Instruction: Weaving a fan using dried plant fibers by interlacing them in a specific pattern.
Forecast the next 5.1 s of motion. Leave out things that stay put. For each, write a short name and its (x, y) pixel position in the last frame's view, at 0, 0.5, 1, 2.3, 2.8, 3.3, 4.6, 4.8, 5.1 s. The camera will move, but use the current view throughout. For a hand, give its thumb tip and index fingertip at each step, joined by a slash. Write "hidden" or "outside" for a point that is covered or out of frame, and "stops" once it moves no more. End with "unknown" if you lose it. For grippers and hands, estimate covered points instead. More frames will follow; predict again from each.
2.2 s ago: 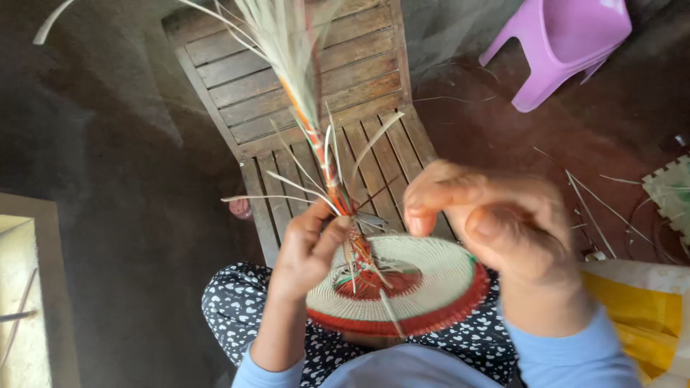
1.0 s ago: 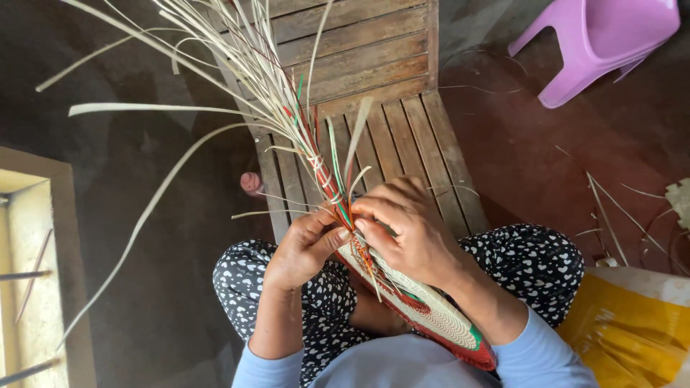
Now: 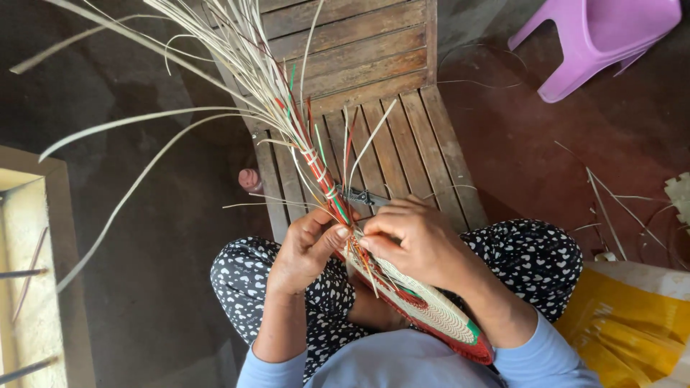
woven red and cream fiber fan: (375, 272) (374, 269) (377, 268) (354, 244) (357, 244) (360, 241) (356, 245) (358, 244) (348, 252)
left hand: (354, 224)/(358, 220) (348, 224)/(358, 215) (356, 225)/(358, 206) (356, 191)/(365, 181) (359, 186)/(364, 176) (362, 186)/(365, 181) (354, 184)/(355, 189) (359, 183)/(358, 189) (337, 184)/(333, 198)
right hand: (362, 237)/(364, 241) (354, 232)/(350, 229) (364, 225)/(355, 228) (367, 184)/(360, 174) (363, 186)/(357, 180) (372, 181)/(373, 177) (354, 197)/(336, 195) (354, 181)/(345, 176) (342, 223)/(327, 222)

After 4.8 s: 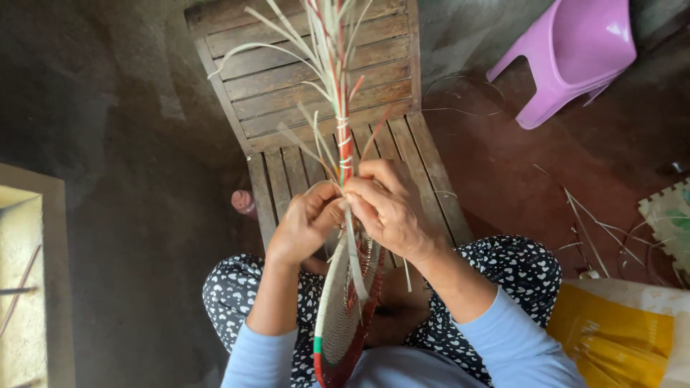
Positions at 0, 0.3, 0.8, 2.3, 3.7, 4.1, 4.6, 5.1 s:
woven red and cream fiber fan: (354, 257) (344, 264) (356, 266) (382, 269) (380, 270) (383, 271) (397, 274) (384, 278)
left hand: (354, 199)/(353, 205) (333, 200)/(329, 213) (333, 208)/(342, 207) (374, 222)/(369, 229) (370, 219)/(374, 224) (375, 216)/(379, 213) (367, 240)/(374, 216) (376, 248)/(379, 248)
right hand: (350, 196)/(341, 191) (338, 235)/(324, 234) (382, 209)/(369, 181) (382, 207)/(381, 192) (371, 236)/(371, 231) (393, 244)/(375, 241) (400, 231)/(390, 201) (373, 213)/(370, 212)

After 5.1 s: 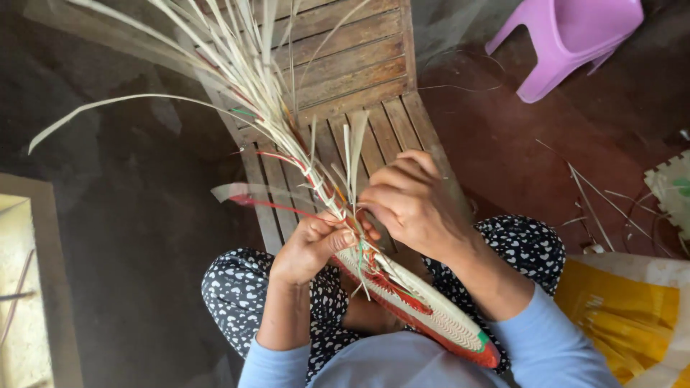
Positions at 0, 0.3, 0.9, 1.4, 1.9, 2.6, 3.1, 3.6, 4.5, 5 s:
woven red and cream fiber fan: (377, 267) (374, 268) (374, 266) (372, 262) (368, 262) (373, 261) (366, 256) (365, 261) stops
left hand: (368, 237)/(371, 237) (357, 228)/(361, 212) (354, 221)/(357, 210) (366, 225)/(367, 212) (353, 216)/(360, 229) (357, 210)/(357, 197) (336, 202)/(347, 186) (335, 223)/(346, 203) (321, 206)/(326, 214) (335, 202)/(336, 207)
right hand: (363, 201)/(360, 201) (367, 230)/(353, 226) (352, 229)/(338, 225) (354, 207)/(350, 206) (352, 208)/(339, 198) (351, 209)/(334, 198) (356, 205)/(345, 190) (336, 181)/(332, 173) (334, 227)/(319, 226) (317, 194)/(311, 192)

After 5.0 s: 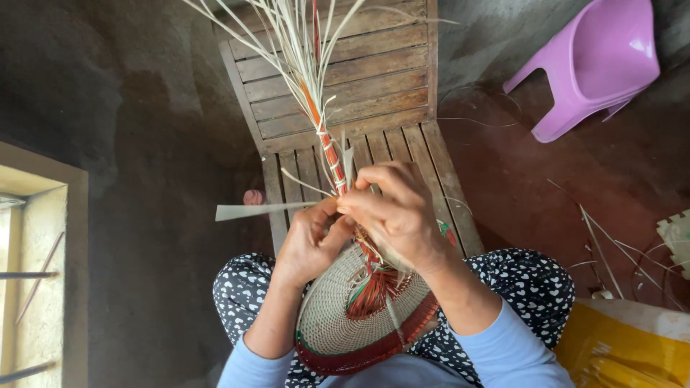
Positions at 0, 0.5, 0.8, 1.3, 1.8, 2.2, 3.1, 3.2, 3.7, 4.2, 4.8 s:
woven red and cream fiber fan: (377, 272) (371, 274) (375, 273) (380, 274) (378, 272) (388, 267) (381, 260) (378, 261) (383, 265) (385, 259) (378, 272)
left hand: (357, 215)/(357, 220) (352, 218)/(353, 230) (358, 218)/(362, 230) (361, 226)/(363, 233) (352, 215)/(358, 230) (366, 218)/(365, 217) (353, 217)/(367, 207) (355, 222)/(368, 211) (361, 217)/(361, 225) (361, 204)/(366, 211) (344, 204)/(357, 214)
right hand: (343, 206)/(338, 202) (349, 236)/(342, 235) (360, 238)/(351, 228) (363, 207)/(359, 204) (364, 245)/(352, 241) (374, 220)/(354, 196) (362, 186)/(357, 185) (378, 202)/(364, 184) (352, 228)/(333, 214) (366, 232)/(347, 230) (348, 251)/(346, 244)

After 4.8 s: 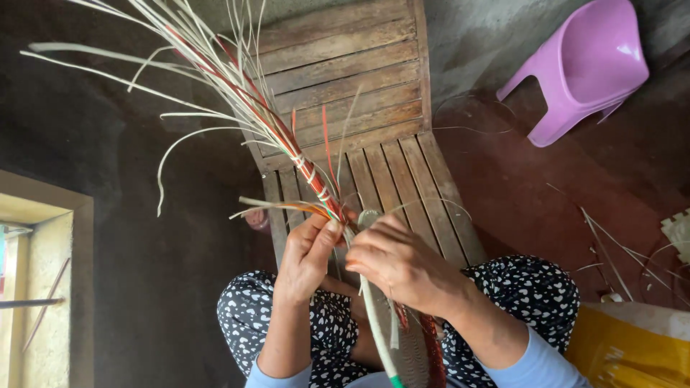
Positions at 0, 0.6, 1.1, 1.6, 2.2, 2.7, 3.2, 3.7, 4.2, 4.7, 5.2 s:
woven red and cream fiber fan: (373, 286) (371, 287) (377, 293) (381, 297) (380, 294) (384, 292) (382, 300) (386, 291) (387, 282) (379, 285) (374, 289)
left hand: (337, 219)/(351, 229) (337, 246)/(353, 232) (351, 251)/(359, 246) (364, 245)/(372, 239) (361, 247)/(371, 243) (364, 248)/(368, 249) (365, 244)/(369, 251) (364, 241)/(366, 245) (367, 224)/(379, 210) (356, 246)/(370, 226) (360, 253)/(365, 239)
right hand: (341, 267)/(339, 260) (361, 243)/(362, 231) (366, 225)/(360, 207) (372, 261)/(362, 221) (367, 261)/(358, 258) (373, 267)/(368, 265) (360, 275)/(360, 275) (375, 259)/(362, 257) (408, 214)/(397, 181) (375, 212)/(374, 217) (360, 265)/(348, 236)

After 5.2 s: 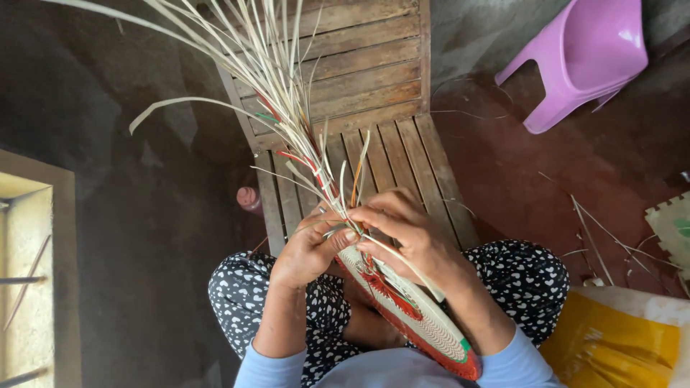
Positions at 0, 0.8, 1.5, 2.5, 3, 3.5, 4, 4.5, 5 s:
woven red and cream fiber fan: (372, 269) (371, 270) (360, 266) (362, 273) (347, 264) (362, 275) (363, 273) (358, 273) (364, 270)
left hand: (358, 233)/(363, 220) (342, 217)/(349, 213) (336, 226)/(346, 204) (340, 225)/(345, 209) (331, 222)/(345, 208) (335, 228)/(345, 215) (337, 224)/(339, 234) (330, 218)/(335, 224) (335, 221)/(332, 235)
right hand: (358, 246)/(347, 215) (349, 239)/(321, 214) (351, 187)/(351, 190) (329, 219)/(323, 200) (353, 286)/(335, 284) (335, 233)/(323, 231) (331, 219)/(322, 211) (334, 235)/(323, 231) (336, 209)/(330, 187)

